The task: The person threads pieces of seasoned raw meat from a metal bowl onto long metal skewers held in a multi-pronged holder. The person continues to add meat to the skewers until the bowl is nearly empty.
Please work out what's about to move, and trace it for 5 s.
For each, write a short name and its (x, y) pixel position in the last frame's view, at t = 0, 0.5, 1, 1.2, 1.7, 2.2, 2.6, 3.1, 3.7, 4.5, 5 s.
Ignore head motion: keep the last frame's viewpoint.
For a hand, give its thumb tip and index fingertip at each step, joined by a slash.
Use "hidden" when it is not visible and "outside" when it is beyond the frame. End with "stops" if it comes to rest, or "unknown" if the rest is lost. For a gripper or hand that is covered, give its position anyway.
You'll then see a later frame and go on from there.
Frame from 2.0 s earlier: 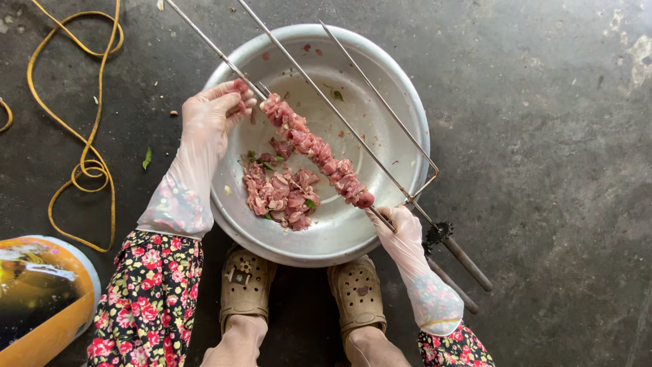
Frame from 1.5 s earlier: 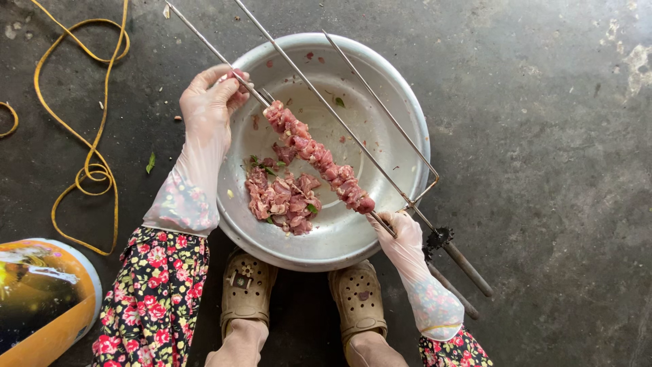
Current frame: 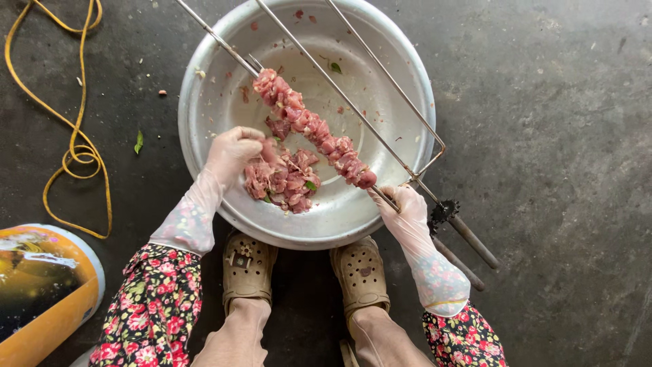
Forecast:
piece of raw meat: (265, 148) (246, 92) (229, 49) (229, 39) (273, 72) (268, 65) (258, 62) (262, 72) (255, 71) (260, 73) (264, 70)
left hand: (259, 147)/(264, 142) (238, 89)/(245, 82) (232, 44)/(230, 33) (227, 38)/(225, 22) (261, 72)/(266, 50) (231, 37)/(217, 11) (239, 52)/(248, 47) (276, 183)/(276, 186) (283, 183)/(287, 181) (284, 188)/(288, 186) (264, 133)/(267, 134)

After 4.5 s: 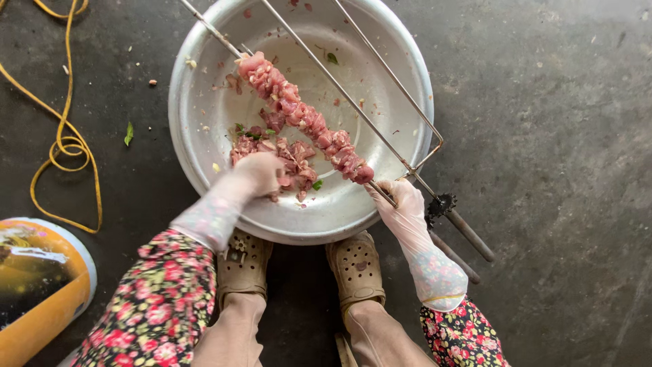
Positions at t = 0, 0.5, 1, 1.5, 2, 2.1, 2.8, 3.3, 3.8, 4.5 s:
three-pronged metal skewer with meat: (324, 138) (328, 138) (324, 135) (325, 131) (326, 133) (323, 132) (324, 138) (309, 129) (284, 135) (323, 126)
piece of raw meat: hidden hidden (219, 59) (217, 21) (250, 56) (249, 59) (251, 58) (257, 21) (209, 46) hidden
left hand: (276, 184)/(280, 182) (255, 127)/(259, 128) (214, 59)/(218, 55) (213, 19)/(216, 6) (241, 58)/(247, 42) (247, 71)/(256, 52) (282, 68)/(292, 79) (251, 118)/(247, 117) (199, 91)/(225, 104) (280, 65)/(296, 74)
right hand: (366, 186)/(374, 188) (367, 187)/(374, 189) (367, 186)/(374, 186) (368, 184)/(374, 184) (367, 184)/(374, 185) (367, 184)/(374, 185) (367, 189)/(373, 189) (380, 174)/(381, 191) (357, 183)/(354, 193) (379, 189)/(378, 172)

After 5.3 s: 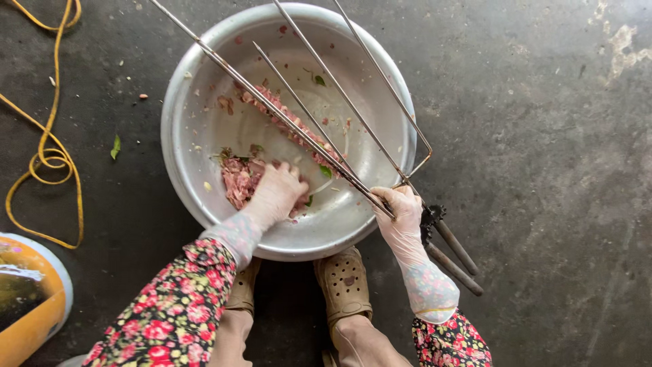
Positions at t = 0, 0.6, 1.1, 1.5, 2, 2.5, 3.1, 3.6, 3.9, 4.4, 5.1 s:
three-pronged metal skewer with meat: (316, 148) (312, 143) (311, 145) (306, 141) (315, 140) (342, 122) (344, 136) (311, 145) (307, 151) stops
piece of raw meat: hidden hidden (252, 153) (235, 131) (244, 109) (250, 110) (257, 112) (220, 79) (208, 79) (204, 73) (234, 98)
left hand: (293, 199)/(292, 186) (251, 152)/(252, 152) (257, 162)/(254, 145) (234, 121)/(235, 115) (240, 109)/(244, 105) (293, 155)/(295, 154) (258, 121)/(263, 121) (218, 82)/(221, 72) (202, 75)/(205, 61) (202, 67)/(194, 42) (232, 108)/(200, 60)
right hand: (368, 198)/(372, 190) (362, 200)/(364, 191) (359, 203)/(362, 195) (358, 202)/(362, 196) (364, 201)/(368, 192) (360, 161)/(365, 152) (376, 188)/(379, 180) (364, 209)/(366, 203) (362, 211)/(363, 204) stops

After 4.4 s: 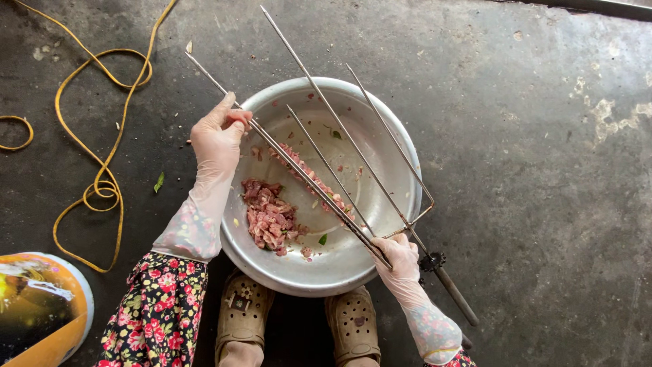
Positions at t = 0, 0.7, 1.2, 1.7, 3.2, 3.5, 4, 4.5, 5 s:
piece of raw meat: (244, 122) (266, 142) (264, 141) (264, 138) (281, 162) stops
piece of raw meat: hidden hidden hidden hidden (261, 191) (258, 172) (236, 113) (241, 114) (249, 125)
left hand: (244, 118)/(241, 99) (264, 150)/(244, 112) (240, 156)/(246, 156) (246, 117)/(246, 106) (259, 197)/(262, 187) (253, 174)/(258, 161) (241, 119)/(230, 103) (246, 118)/(246, 111) (251, 130)/(255, 115)

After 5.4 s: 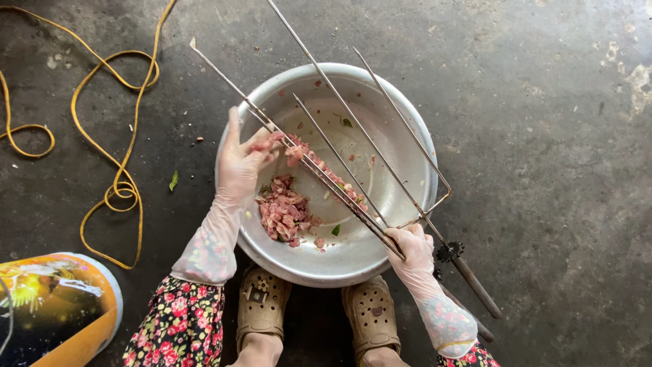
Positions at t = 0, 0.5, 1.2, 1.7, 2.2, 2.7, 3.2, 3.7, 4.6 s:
piece of raw meat: (271, 142) (271, 129) (265, 126) (287, 154) (288, 155) (292, 151) hidden hidden hidden
piece of raw meat: hidden hidden hidden hidden (252, 145) (253, 113) (281, 158) (288, 158) hidden
left hand: (267, 144)/(252, 114) (261, 128)/(269, 121) (264, 130)/(277, 119) (289, 211)/(291, 210) (250, 146)/(255, 142) (253, 112)/(254, 99) (298, 215)/(304, 211) (307, 227)/(309, 223) (245, 115)/(246, 102)

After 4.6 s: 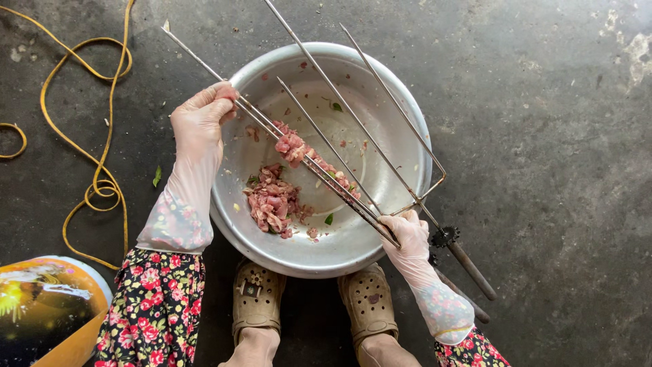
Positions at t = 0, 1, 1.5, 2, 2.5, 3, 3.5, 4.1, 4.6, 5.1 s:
piece of raw meat: (229, 96) (274, 142) (271, 142) (280, 143) hidden hidden hidden hidden hidden hidden
piece of raw meat: hidden hidden hidden (229, 114) (262, 125) (264, 135) (267, 135) (276, 134) (274, 134) hidden
piece of raw meat: hidden hidden hidden hidden hidden hidden (259, 164) (216, 103) (226, 95) (266, 132)
left hand: (230, 101)/(230, 87) (272, 183)/(276, 178) (270, 197)/(271, 195) (233, 122)/(232, 109) (259, 128)/(262, 108) (276, 198)/(277, 196) (249, 163)/(252, 153) (214, 98)/(212, 92) (221, 97)/(226, 81) (249, 159)/(258, 136)

